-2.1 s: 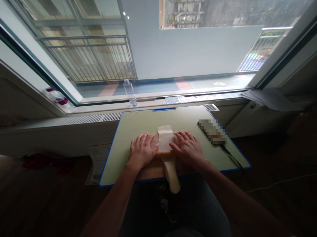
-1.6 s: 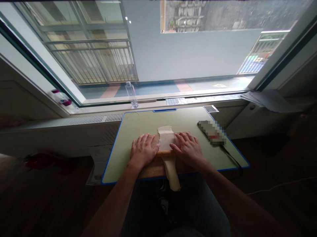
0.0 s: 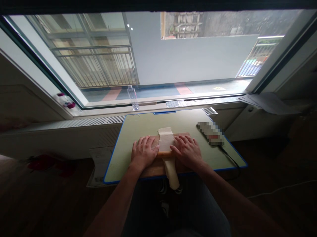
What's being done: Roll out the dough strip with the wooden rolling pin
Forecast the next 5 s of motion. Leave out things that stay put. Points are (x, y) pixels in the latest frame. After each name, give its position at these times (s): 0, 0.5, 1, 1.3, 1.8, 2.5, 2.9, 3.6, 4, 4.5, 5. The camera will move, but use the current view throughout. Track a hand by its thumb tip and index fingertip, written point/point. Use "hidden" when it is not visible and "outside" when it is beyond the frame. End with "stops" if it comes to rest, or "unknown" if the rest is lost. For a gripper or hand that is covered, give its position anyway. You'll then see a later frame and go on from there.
right hand: (172, 145)/(175, 138) (172, 143)/(174, 136) (172, 144)/(175, 137) (172, 145)/(175, 138) (172, 144)/(174, 137) (172, 144)/(174, 137) (171, 141)/(174, 134) stops

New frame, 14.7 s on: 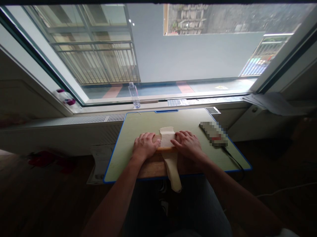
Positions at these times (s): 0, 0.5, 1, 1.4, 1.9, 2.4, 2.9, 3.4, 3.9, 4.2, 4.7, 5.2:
wooden rolling pin: (166, 149) (166, 151) (166, 149) (166, 147) (166, 150) (167, 151) (165, 146) (166, 146) (167, 155) (166, 151) (166, 145) (164, 140)
left hand: (158, 140)/(155, 135) (158, 141)/(155, 135) (159, 140)/(155, 134) (159, 137)/(155, 132) (159, 141)/(156, 135) (158, 142)/(156, 136) (157, 133)/(153, 128) (157, 134)/(154, 129) (157, 145)/(155, 137) (159, 143)/(155, 136) (156, 132)/(153, 127) (154, 124)/(151, 122)
right hand: (172, 140)/(175, 135) (173, 141)/(176, 134) (172, 140)/(175, 134) (171, 137)/(176, 131) (173, 142)/(177, 134) (173, 142)/(177, 134) (171, 132)/(176, 127) (171, 133)/(176, 127) (174, 146)/(177, 137) (173, 143)/(176, 134) (171, 132)/(176, 126) (171, 124)/(175, 120)

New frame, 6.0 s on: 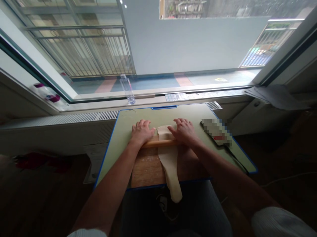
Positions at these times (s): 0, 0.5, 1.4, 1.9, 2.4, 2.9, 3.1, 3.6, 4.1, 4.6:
wooden rolling pin: (163, 144) (165, 158) (163, 148) (167, 162) (164, 154) (165, 155) (171, 156) (179, 160) (179, 160) (185, 147)
left hand: (154, 128)/(150, 123) (156, 150)/(152, 140) (155, 133)/(151, 127) (158, 160)/(155, 149) (157, 144)/(152, 137) (160, 137)/(157, 132) (165, 131)/(161, 131) (168, 130)/(165, 124) (169, 136)/(167, 122) (160, 132)/(158, 119)
right hand: (169, 126)/(174, 120) (173, 152)/(176, 140) (166, 137)/(172, 127) (176, 164)/(176, 149) (169, 146)/(172, 136) (174, 159)/(175, 152) (187, 162)/(187, 155) (195, 165)/(195, 158) (195, 166)/(195, 159) (203, 159)/(202, 152)

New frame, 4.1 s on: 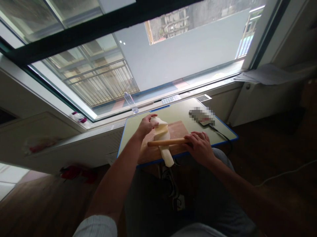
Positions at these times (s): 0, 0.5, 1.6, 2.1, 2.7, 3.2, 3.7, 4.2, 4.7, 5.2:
wooden rolling pin: (171, 142) (175, 131) (175, 120) (175, 120) (176, 119) (175, 120) (166, 116) (161, 117) stops
pale dough strip: (163, 140) (163, 141) (161, 129) (159, 127) (153, 118) (152, 130) (156, 132) (158, 135) (159, 131) (164, 115)
left hand: (159, 124)/(158, 115) (154, 123)/(152, 115) (160, 122)/(156, 123) (157, 116)/(153, 117) (149, 104)/(146, 105) (149, 126)/(145, 124) (150, 141)/(149, 138) (151, 147)/(151, 143) (155, 159)/(158, 150) (159, 147)/(163, 142)
right hand: (184, 143)/(184, 138) (188, 136)/(189, 132) (182, 124)/(184, 121) (182, 124)/(184, 121) (183, 123)/(184, 121) (181, 122)/(183, 121) (170, 115)/(170, 116) (154, 120)/(157, 121) (153, 110)/(159, 111) (161, 96)/(164, 96)

